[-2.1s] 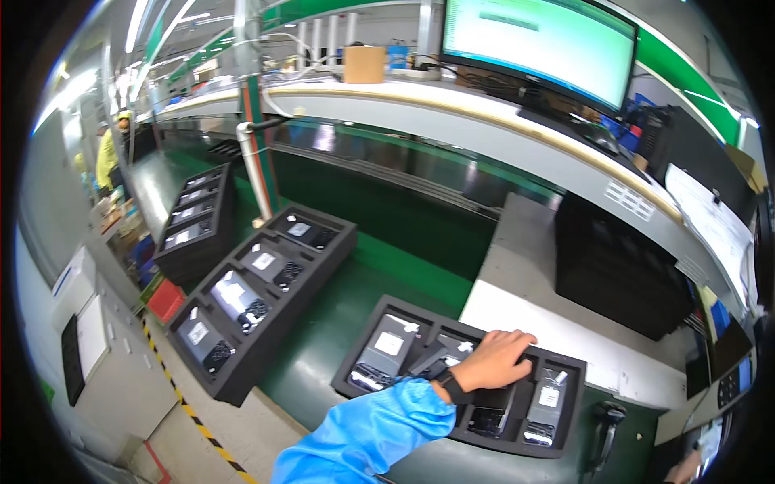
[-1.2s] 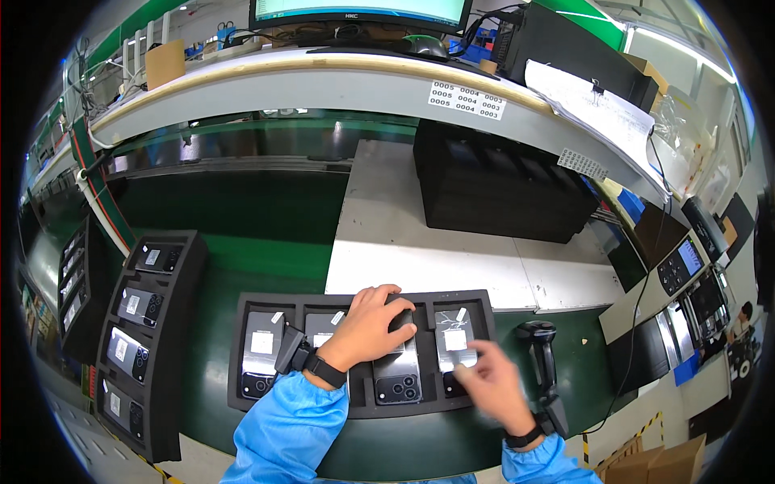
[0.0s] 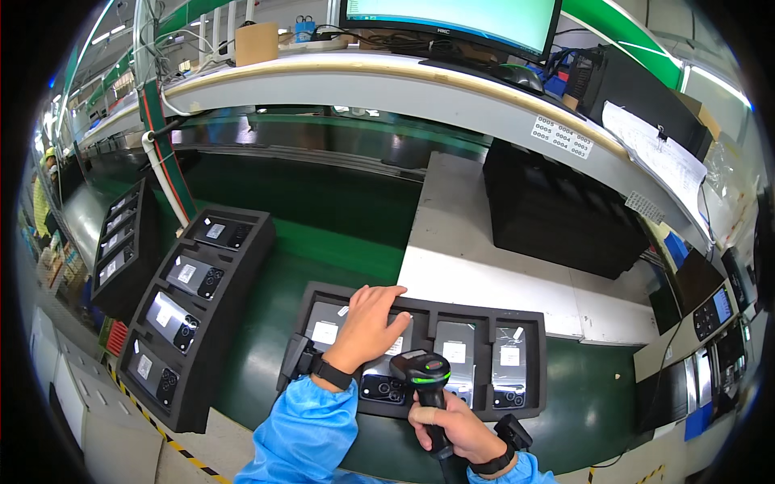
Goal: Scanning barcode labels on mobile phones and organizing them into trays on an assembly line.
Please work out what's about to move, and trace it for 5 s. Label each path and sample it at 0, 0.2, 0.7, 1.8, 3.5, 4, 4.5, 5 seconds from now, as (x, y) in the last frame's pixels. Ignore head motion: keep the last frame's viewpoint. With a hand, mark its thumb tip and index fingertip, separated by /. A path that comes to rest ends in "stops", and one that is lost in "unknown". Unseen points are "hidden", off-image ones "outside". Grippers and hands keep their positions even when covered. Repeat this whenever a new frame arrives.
black barcode scanner: (430, 393) (472, 395) (594, 371) (589, 364) (584, 382) stops
wrapped phone with sticker: (387, 361) (387, 361) (405, 359) (384, 357) (392, 357) (393, 355) (393, 358) (379, 351)
white barcode label: hidden hidden hidden hidden hidden hidden (659, 373) (398, 368)
left hand: (406, 317)/(402, 290) (404, 324)/(402, 294) (401, 344)/(400, 295) (396, 335)/(399, 304) (414, 326)/(404, 304) (414, 325)/(406, 288) (409, 325)/(405, 282) (394, 325)/(398, 280)
right hand: (413, 413)/(415, 405) (456, 415)/(454, 403) (572, 380)/(579, 379) (574, 379)/(575, 381) unknown

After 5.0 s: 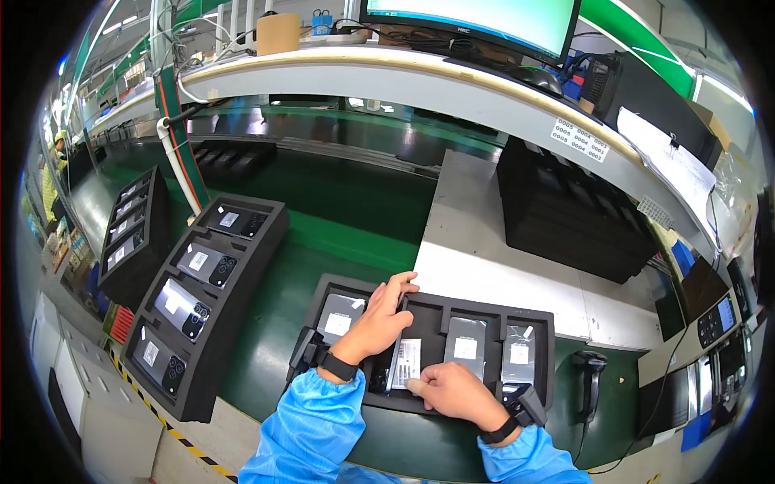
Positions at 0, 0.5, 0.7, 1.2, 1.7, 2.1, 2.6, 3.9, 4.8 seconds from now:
black barcode scanner: (590, 381) (593, 374) (591, 371) (354, 351) (475, 368) (599, 394) (604, 383) (604, 389) (604, 389)
wrapped phone with sticker: (389, 345) (403, 355) (447, 362) stops
wrapped phone with sticker: (337, 327) (337, 327) (337, 327) (341, 342) (345, 339) (334, 334) (341, 334) (344, 319) (364, 345)
white barcode label: (407, 363) (451, 375) (467, 379) stops
left hand: (406, 319)/(412, 274) (427, 331)/(427, 286) (389, 305)/(378, 266) (343, 282)/(343, 271) (364, 321)/(355, 280) (351, 324)/(340, 274) (347, 315)/(351, 288) (336, 303)/(340, 277) (368, 320)/(370, 293)
right hand: (412, 384)/(426, 395) (578, 389)/(607, 365) (581, 380)/(607, 356) (363, 371)/(392, 313) (474, 394)/(495, 340) (587, 411)/(613, 378) (591, 392)/(614, 370) (661, 373)/(673, 367) (701, 359)/(696, 357)

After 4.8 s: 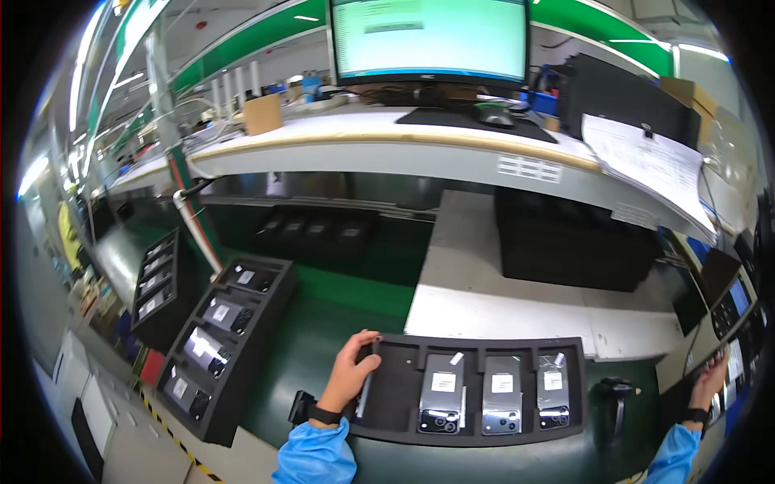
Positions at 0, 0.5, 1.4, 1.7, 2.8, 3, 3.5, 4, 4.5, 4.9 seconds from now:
black foam tray of phones: (317, 226) (317, 226) (317, 226) (317, 226) (325, 238) (293, 240) (185, 326) (209, 334) (212, 326) (220, 331)
wrapped phone with sticker: (367, 381) (369, 381) (384, 390) stops
wrapped phone with sticker: hidden hidden hidden hidden hidden hidden (228, 263) (240, 269) stops
white barcode label: hidden (734, 363) (402, 407) stops
left hand: (372, 359)/(373, 335) (380, 360)/(382, 341) (410, 378)/(386, 332) (394, 286)/(382, 260) (310, 247)/(301, 247) (244, 246)/(240, 237) (118, 376)/(117, 344) (151, 387)/(150, 376) (153, 384)/(155, 368) (222, 429)/(217, 409)
right hand: (725, 348)/(720, 347) (726, 366)/(723, 365) (470, 414)/(477, 408) (575, 437)/(599, 415) (572, 425)/(589, 413) (572, 423)/(588, 412) (581, 416)/(588, 404) (580, 415)/(588, 404) (574, 417)/(584, 404) (575, 429)/(588, 419)

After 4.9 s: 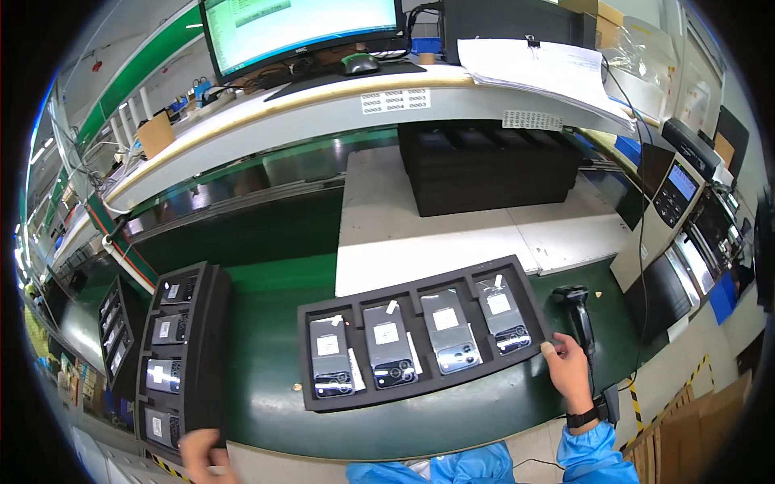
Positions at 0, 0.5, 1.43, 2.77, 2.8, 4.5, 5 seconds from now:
black foam tray of phones: (419, 335) (410, 329) (450, 295) (521, 241) (520, 241) (509, 239) (509, 239)
wrapped phone with sticker: (449, 330) (440, 328) (480, 274) (544, 232) (541, 232) (534, 234) (534, 234)
wrapped phone with sticker: (389, 345) (381, 342) (423, 304) (505, 236) (503, 236) (496, 239) (496, 239)
wrapped phone with sticker: (329, 356) (325, 354) (362, 333) (463, 242) (459, 241) hidden (453, 245)
white barcode label: (414, 353) (406, 352) (450, 305) hidden hidden hidden hidden
white barcode label: (356, 370) (349, 369) (393, 338) hidden hidden hidden hidden
left hand: (208, 447)/(196, 428) (292, 369)/(283, 360) (333, 358)/(335, 359) (349, 358)/(349, 353) (349, 358)/(348, 353) (255, 416)/(255, 411) (143, 435)/(143, 435)
right hand: (544, 346)/(556, 334) (534, 327)/(533, 336) (470, 323)/(466, 306) (535, 251)/(529, 253) (532, 251)/(526, 254) (511, 292)/(505, 283) (474, 313)/(472, 307)

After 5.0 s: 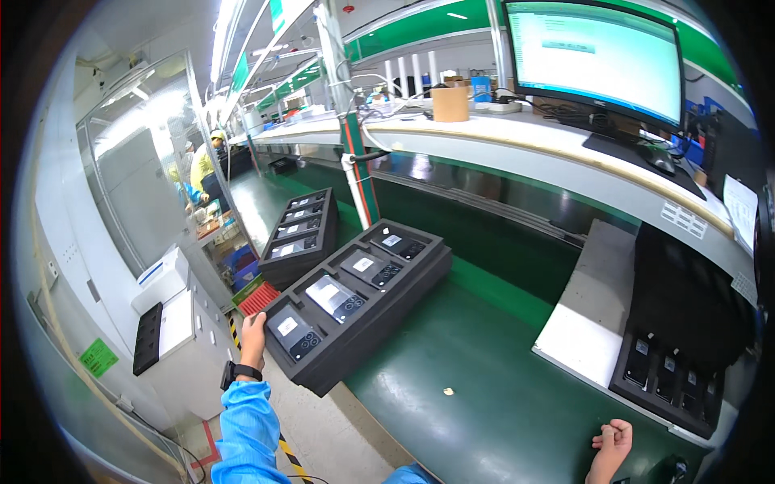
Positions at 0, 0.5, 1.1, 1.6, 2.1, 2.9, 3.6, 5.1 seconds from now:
black barcode scanner: (672, 469) (672, 469) (672, 469) (672, 469) (672, 469) (672, 469) (672, 469) (659, 457)
black foam tray of phones: (351, 290) (353, 306) (352, 302) (388, 392) (480, 443) (526, 418) (515, 415) (515, 415)
wrapped phone with sticker: (398, 244) (389, 245) (389, 244) (478, 354) (581, 469) (605, 464) (582, 441) (582, 454)
left hand: (257, 314)/(256, 313) (279, 386)/(282, 383) (323, 379)/(341, 372) (278, 455)/(297, 449) (349, 408)/(373, 402) (408, 383)/(406, 385) (389, 359)/(393, 342) (605, 429)/(615, 415)
right hand: (609, 427)/(611, 422) (608, 427)/(609, 422) (599, 428)/(600, 425) (566, 386)/(529, 388) outside/(589, 478) (622, 481)/(609, 473) (636, 470)/(664, 451) (648, 473)/(679, 447)

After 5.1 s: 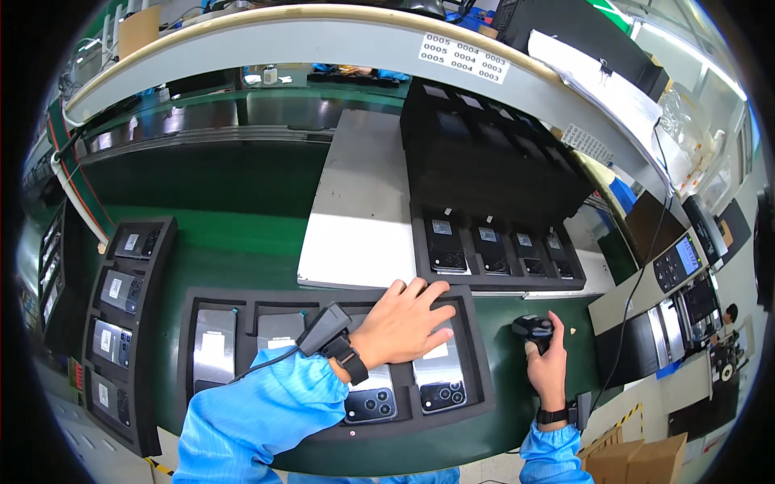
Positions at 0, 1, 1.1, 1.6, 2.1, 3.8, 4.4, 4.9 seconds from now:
black barcode scanner: (535, 333) (532, 330) (531, 330) (532, 329) (529, 330) (528, 351) (528, 351) (539, 337)
left hand: (446, 333)/(448, 313) (443, 320)/(448, 284) (442, 319)/(449, 284) (443, 319)/(452, 286) (446, 320)/(454, 285) (451, 310)/(450, 289) (455, 329)/(452, 303) (415, 332)/(417, 303)

